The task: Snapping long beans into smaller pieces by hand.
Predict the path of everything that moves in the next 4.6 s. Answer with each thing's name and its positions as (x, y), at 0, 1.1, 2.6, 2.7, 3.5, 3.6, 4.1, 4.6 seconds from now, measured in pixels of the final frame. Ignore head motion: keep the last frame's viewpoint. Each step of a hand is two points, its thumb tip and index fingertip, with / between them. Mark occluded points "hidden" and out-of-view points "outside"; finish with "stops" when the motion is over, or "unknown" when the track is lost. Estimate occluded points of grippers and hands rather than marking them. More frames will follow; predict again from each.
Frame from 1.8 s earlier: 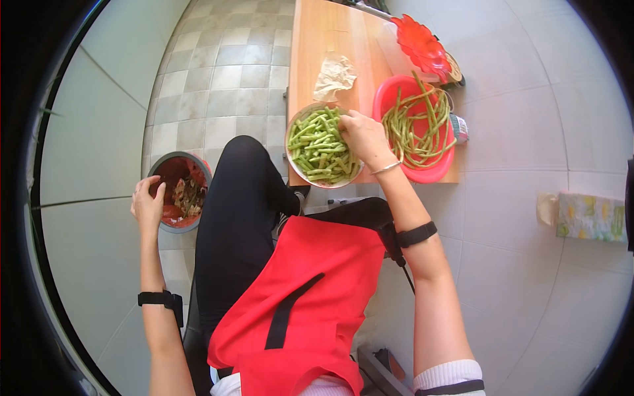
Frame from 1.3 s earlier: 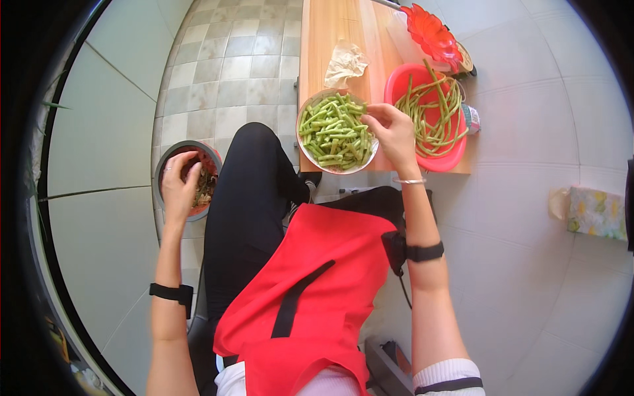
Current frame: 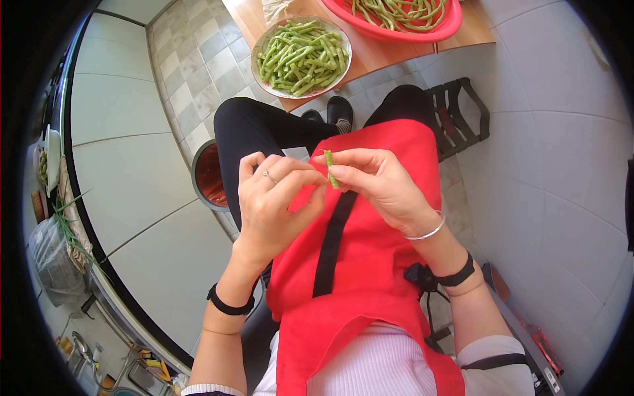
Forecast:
short green bean piece: (331, 169) (321, 170) (323, 105) (325, 89) hidden hidden hidden hidden
long green bean: hidden hidden hidden hidden hidden (397, 6) outside hidden
left hand: (316, 182)/(315, 181) (310, 172)/(308, 170) (199, 161)/(187, 160) (199, 157)/(188, 154) (236, 155)/(228, 139) (238, 158)/(231, 144) (260, 152)/(253, 136) (268, 153)/(262, 136)
right hand: (334, 165)/(319, 157) (334, 177)/(333, 168) (328, 112)/(329, 104) (330, 95)/(331, 88) (393, 17)/(401, 16) (390, 12)/(398, 11) outside unknown

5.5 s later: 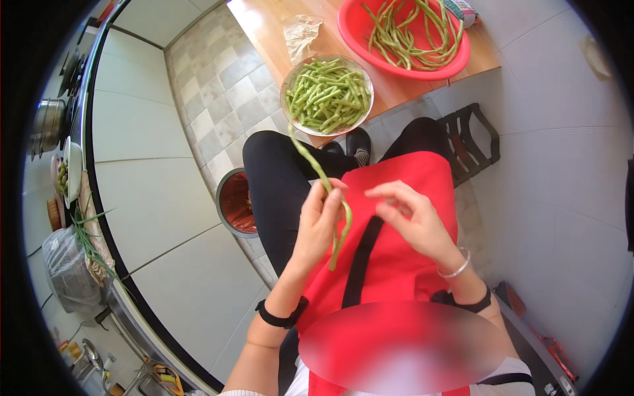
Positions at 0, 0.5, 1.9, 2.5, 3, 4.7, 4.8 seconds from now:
long green bean: (330, 190) (388, 186) (402, 192) (378, 227) (388, 236) (360, 208) (355, 209)
left hand: (337, 190)/(345, 189) (371, 235)/(369, 223) (347, 226)/(344, 223) (357, 207)/(355, 204) (338, 194)/(343, 194) (330, 204)/(333, 196) (338, 210)/(338, 202)
right hand: (374, 212)/(369, 196) (392, 168)/(359, 176) (360, 227)/(363, 220) (368, 201)/(363, 195) (371, 204)/(370, 193) (358, 211)/(361, 204) (354, 214)/(361, 210)

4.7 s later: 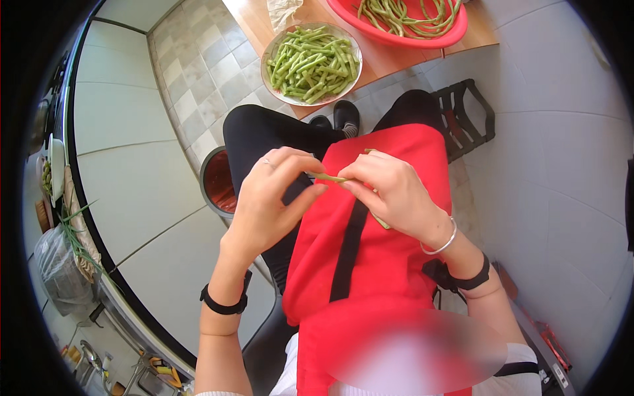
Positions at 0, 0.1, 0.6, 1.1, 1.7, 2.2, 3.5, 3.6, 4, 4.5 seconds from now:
long green bean: (349, 183) (343, 184) (373, 157) (383, 201) (365, 179) (352, 177) (370, 166) (365, 166) (343, 173) (340, 184)
left hand: (315, 179)/(318, 170) (324, 185)/(324, 177) (327, 176)/(326, 181) (298, 84)/(308, 83) (345, 171)/(341, 165) (326, 181)/(326, 171) (312, 177)/(309, 158) (311, 174)/(309, 159) (196, 186)/(193, 185) (305, 185)/(311, 171)
right hand: (346, 187)/(350, 179) (342, 190)/(350, 185) (345, 181)/(343, 175) (372, 160)/(372, 154) (348, 175)/(356, 146) (346, 184)/(349, 175) (338, 171)/(341, 174) (335, 175)/(337, 176) (332, 181)/(336, 178) (326, 189)/(332, 179)

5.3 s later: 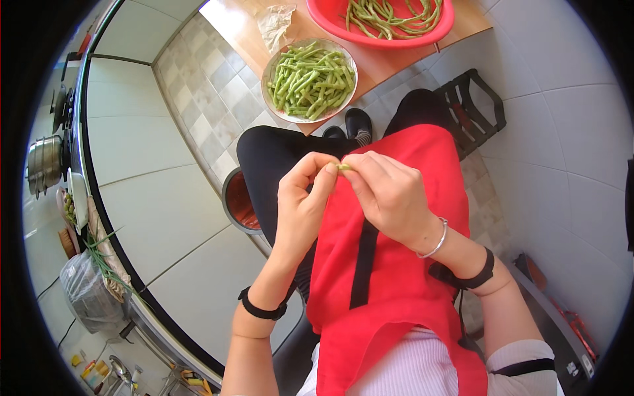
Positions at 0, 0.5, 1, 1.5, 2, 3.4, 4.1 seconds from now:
long green bean: (346, 167) (416, 185) (384, 181) (360, 173) (401, 189) (400, 189) (361, 213)
left hand: (333, 163)/(339, 170) (294, 66)/(292, 65) (348, 168)/(350, 161) (313, 172)/(311, 163) (332, 199)/(330, 199) (340, 151)/(337, 140) (308, 205)/(303, 203)
right hand: (346, 174)/(351, 168) (406, 143)/(403, 134) (360, 184)/(365, 139) (352, 182)/(349, 175) (352, 200)/(353, 196) (365, 183)/(363, 139) (361, 227)/(368, 215)

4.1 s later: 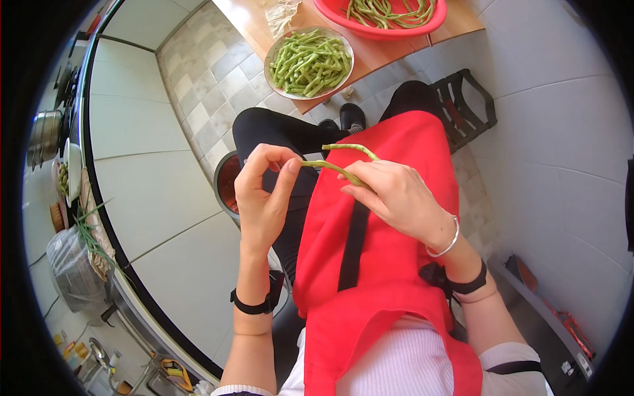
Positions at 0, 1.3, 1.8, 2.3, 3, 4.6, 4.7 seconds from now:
long green bean: (349, 174) (345, 258) (366, 291) (373, 317) (366, 300) (360, 322) (358, 324)
left hand: (297, 163)/(293, 161) (334, 262)/(332, 252) (332, 277)/(331, 275) (307, 269)/(319, 255) (301, 260)/(304, 250) (312, 257)/(325, 250) (302, 256)/(318, 249)
right hand: (348, 189)/(356, 179) (349, 270)/(355, 257) (349, 292)/(351, 301) (356, 288)/(363, 291) (353, 266)/(363, 260) (361, 287)/(360, 292) (363, 289)/(363, 295)

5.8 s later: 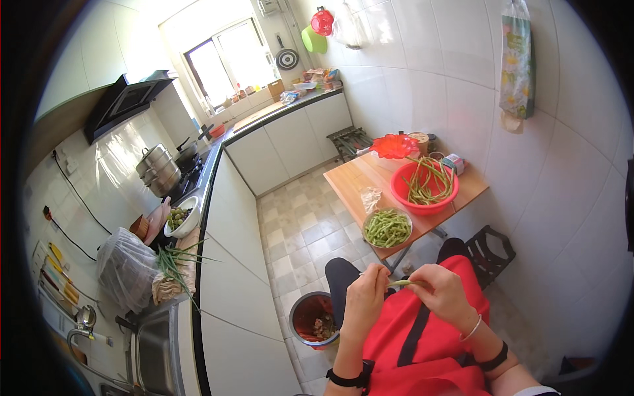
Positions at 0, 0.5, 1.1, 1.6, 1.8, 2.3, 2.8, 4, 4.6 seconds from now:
long green bean: (402, 283) (410, 281) (412, 281) (411, 288) (407, 287) (408, 288) (407, 288) (422, 306) (401, 283)
left hand: (386, 272)/(386, 273) (397, 279)/(397, 277) (405, 282)/(404, 277) (406, 291)/(401, 290) (402, 289)/(400, 287) (401, 287)/(399, 285) (399, 291)/(398, 288) (399, 287)/(397, 285) (377, 278)/(374, 274)
right hand: (409, 286)/(415, 282) (411, 286)/(415, 279) (414, 283)/(414, 278) (412, 289)/(414, 289) (410, 288)/(414, 288) (412, 288)/(413, 284) (410, 293)/(409, 289) (401, 294)/(400, 261) (406, 290)/(405, 283)

